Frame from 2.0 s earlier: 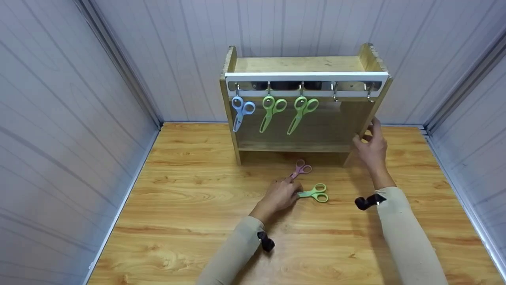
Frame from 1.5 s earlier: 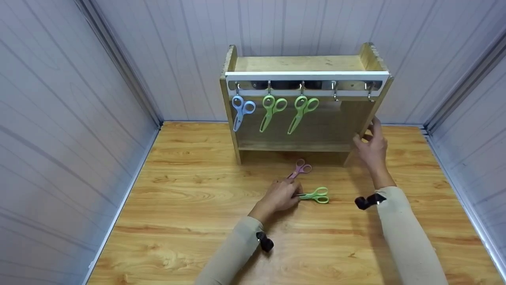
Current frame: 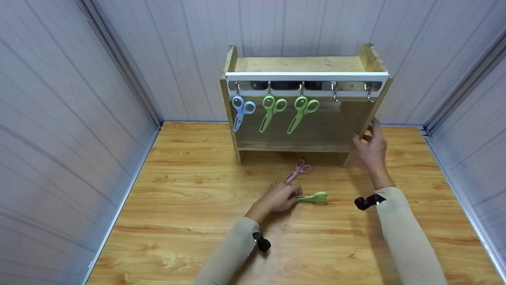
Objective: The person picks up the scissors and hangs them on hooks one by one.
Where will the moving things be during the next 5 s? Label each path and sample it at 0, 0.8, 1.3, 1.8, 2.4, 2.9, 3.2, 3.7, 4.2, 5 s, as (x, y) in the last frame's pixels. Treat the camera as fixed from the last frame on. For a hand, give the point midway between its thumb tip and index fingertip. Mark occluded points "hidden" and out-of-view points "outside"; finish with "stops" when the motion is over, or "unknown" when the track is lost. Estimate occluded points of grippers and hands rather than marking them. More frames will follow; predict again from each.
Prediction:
light green scissors: (312, 198) (312, 194) (312, 189) (314, 182) (317, 172) (319, 165) (320, 158) (321, 148) (323, 138) (325, 125)
left hand: (297, 196) (297, 193) (297, 189) (297, 182) (301, 174) (304, 167) (303, 161) (305, 153) (306, 144) (309, 134)

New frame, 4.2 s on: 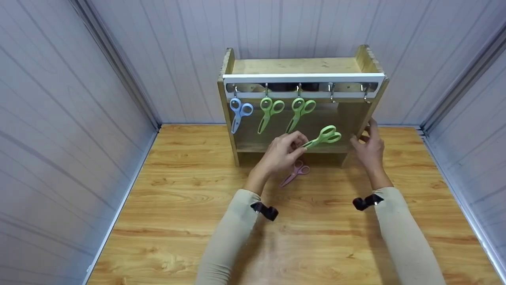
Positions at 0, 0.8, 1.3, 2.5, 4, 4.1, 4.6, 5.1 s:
light green scissors: (320, 139) (322, 126) (325, 120) (326, 117) stops
left hand: (304, 145) (307, 135) (311, 130) (312, 129) (312, 137) (313, 136) (312, 135) (309, 139)

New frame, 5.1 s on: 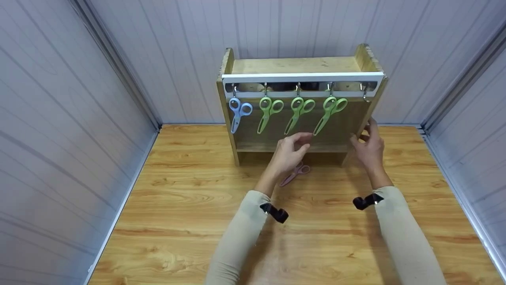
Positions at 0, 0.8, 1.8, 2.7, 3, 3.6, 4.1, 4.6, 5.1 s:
left hand: (309, 139) (299, 150) (290, 160) (287, 174) (284, 178) stops

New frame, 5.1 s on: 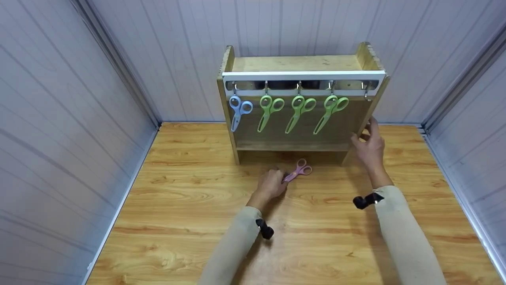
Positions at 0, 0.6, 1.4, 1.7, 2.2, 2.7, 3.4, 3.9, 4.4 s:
pink scissors: (297, 172) (300, 176) (301, 178) (300, 176) (300, 176) (302, 175) (305, 172) (310, 167) (320, 162)
left hand: (284, 178) (285, 181) (287, 182) (288, 181) (289, 181) (292, 180) (291, 178) (295, 173) (305, 168)

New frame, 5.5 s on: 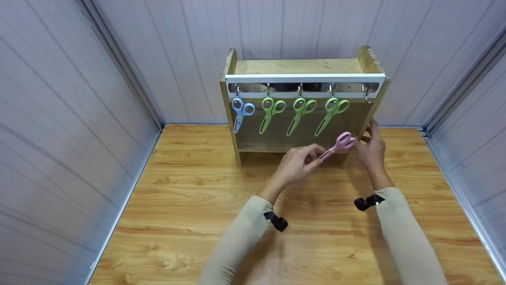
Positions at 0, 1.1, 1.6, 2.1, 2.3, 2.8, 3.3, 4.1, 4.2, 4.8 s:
pink scissors: (334, 148) (347, 130) (354, 122) (356, 119) (357, 119) (356, 118) (355, 118) (356, 117) (356, 117) (360, 116)
left hand: (321, 156) (332, 138) (339, 132) (341, 129) (342, 129) (341, 128) (335, 132) (333, 135) (334, 136) (337, 141)

